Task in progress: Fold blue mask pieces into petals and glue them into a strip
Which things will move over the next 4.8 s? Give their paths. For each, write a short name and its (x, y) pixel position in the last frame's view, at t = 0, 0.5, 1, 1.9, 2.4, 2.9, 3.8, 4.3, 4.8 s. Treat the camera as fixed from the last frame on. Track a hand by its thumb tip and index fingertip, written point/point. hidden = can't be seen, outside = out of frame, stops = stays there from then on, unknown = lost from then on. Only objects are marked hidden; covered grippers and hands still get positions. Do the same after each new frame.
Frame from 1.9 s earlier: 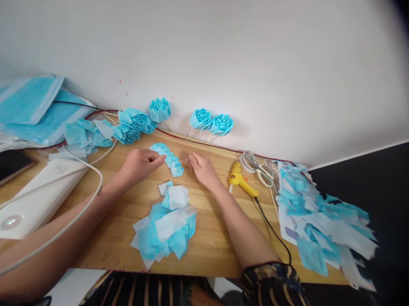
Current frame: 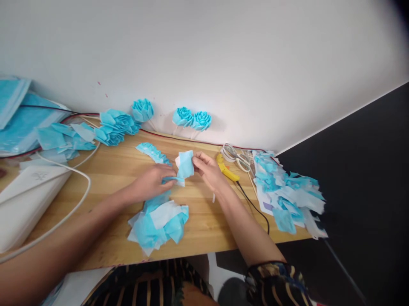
blue and white mask square: (185, 164) (195, 156) (192, 157) (188, 161) (187, 163) stops
left hand: (177, 180)/(177, 185) (181, 189)/(187, 181) (175, 169)/(163, 182) (151, 157)/(150, 161) (140, 174)/(152, 174) (145, 173)/(152, 174) (111, 223)/(126, 197) (110, 221)/(120, 195) (92, 253)/(121, 234)
right hand: (193, 158)/(191, 161) (203, 151)/(200, 153) (199, 153)/(196, 148) (195, 156)/(192, 152) (194, 157)/(190, 153) stops

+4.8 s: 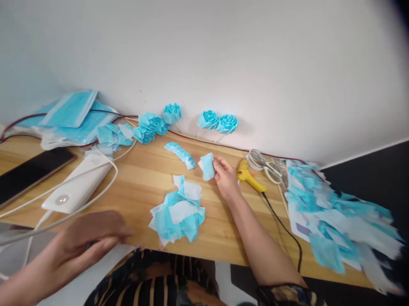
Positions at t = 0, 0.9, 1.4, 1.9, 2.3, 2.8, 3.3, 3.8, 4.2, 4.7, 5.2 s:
blue and white mask square: (207, 167) (202, 158) (216, 156) (209, 172) (207, 164) (204, 164) (200, 163) (207, 164) (205, 164) (199, 166) (199, 167)
left hand: (124, 228)/(146, 219) (198, 153)/(194, 158) (191, 148)/(188, 161) (184, 156)/(187, 160) (186, 158)/(188, 160) (200, 165)/(199, 163) (199, 166)/(196, 165) (198, 164)/(194, 169) (196, 159)/(198, 165) (199, 167)/(195, 169) (198, 167)/(190, 170)
right hand: (213, 160)/(211, 156) (209, 153)/(204, 148) (224, 149)/(224, 156) (212, 162)/(211, 169) (213, 155)/(211, 164) (209, 159)/(204, 159) (207, 161)/(200, 160) (214, 156)/(209, 157) (213, 156)/(207, 157) (206, 162)/(199, 160) (205, 163)/(199, 160)

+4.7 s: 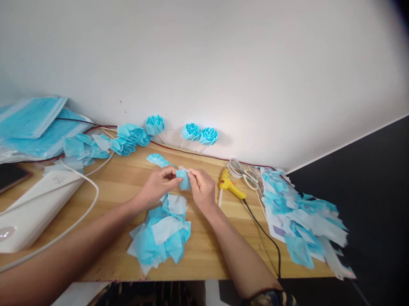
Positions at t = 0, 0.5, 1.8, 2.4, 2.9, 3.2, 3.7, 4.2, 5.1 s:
blue and white mask square: (183, 178) (183, 179) (192, 182) (186, 182) (185, 182) (187, 181) (192, 179) (188, 182) (189, 179)
left hand: (183, 179)/(179, 181) (182, 179)/(174, 182) (180, 169)/(184, 175) (181, 174)/(182, 171) (180, 176)/(181, 174) (181, 177)/(182, 176) (180, 177)/(183, 176) (183, 183)/(183, 185) (181, 176)/(183, 171)
right hand: (190, 174)/(183, 171) (189, 174)/(183, 172) (191, 173)/(189, 174) (189, 171)/(185, 174) (189, 172)/(183, 173) (190, 171)/(188, 173) (196, 168)/(192, 172) (190, 171)/(188, 175) (193, 168)/(190, 173)

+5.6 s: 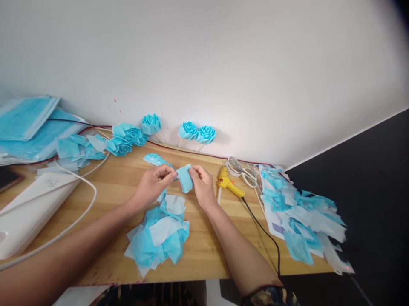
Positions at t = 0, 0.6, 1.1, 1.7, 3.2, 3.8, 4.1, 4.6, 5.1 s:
blue mask rose on a stick: (151, 125) (151, 125) (151, 125) (158, 124) (174, 124) stops
left hand: (177, 173)/(175, 179) (168, 166)/(166, 173) (164, 149)/(164, 143) (167, 135)/(165, 137) (170, 136)/(170, 139) (172, 134)/(168, 139) (173, 134)/(168, 140) (170, 134)/(167, 140) (160, 153)/(163, 154)

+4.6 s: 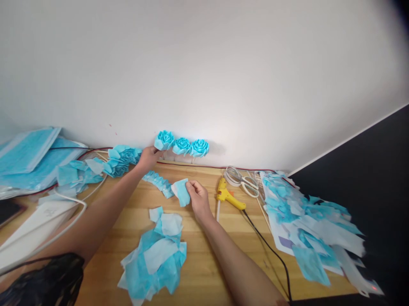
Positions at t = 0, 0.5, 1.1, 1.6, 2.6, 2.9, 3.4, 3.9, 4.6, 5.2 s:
blue and white mask square: (181, 192) (179, 193) (181, 197) (174, 204) (168, 217) (170, 205) (173, 198) (172, 199) (169, 195) (168, 193)
left hand: (164, 151)/(162, 156) (152, 173)/(156, 174) (160, 195)/(163, 192) (166, 196)/(162, 201) (165, 197)/(161, 206) (160, 189)/(159, 197) (163, 190)/(174, 197) (167, 194)/(165, 201) (153, 182)/(160, 189) (165, 191)/(161, 198)
right hand: (187, 183)/(185, 189) (185, 184)/(183, 189) (183, 186)/(180, 192) (177, 191)/(174, 190) (166, 201)/(169, 203) (175, 193)/(171, 189) (181, 187)/(178, 179) (179, 188)/(177, 179) (172, 194)/(174, 183) (176, 189)/(175, 181)

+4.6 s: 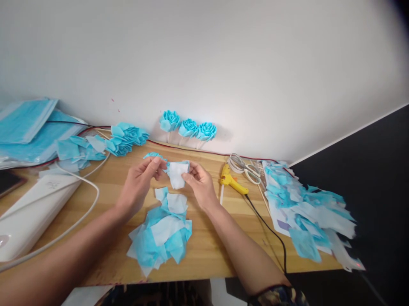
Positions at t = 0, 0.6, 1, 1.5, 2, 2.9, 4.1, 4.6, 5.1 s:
blue and white mask square: (178, 173) (176, 172) (174, 173) (176, 173) (171, 168) (175, 171) (178, 175) (173, 167) (175, 172)
left hand: (162, 159)/(168, 167) (173, 170)/(168, 176) (172, 171)/(169, 176) (171, 170)/(170, 174) (170, 167)/(166, 171) (174, 169)/(173, 169) (174, 172)/(172, 175) (167, 165)/(167, 170) (170, 166)/(168, 180)
right hand: (181, 173)/(182, 163) (185, 169)/(182, 162) (183, 174)/(183, 154) (180, 175)/(184, 155) (190, 165)/(187, 156) (176, 176)/(174, 169) (194, 165)/(192, 168) (187, 167)/(180, 176) (185, 170)/(183, 176)

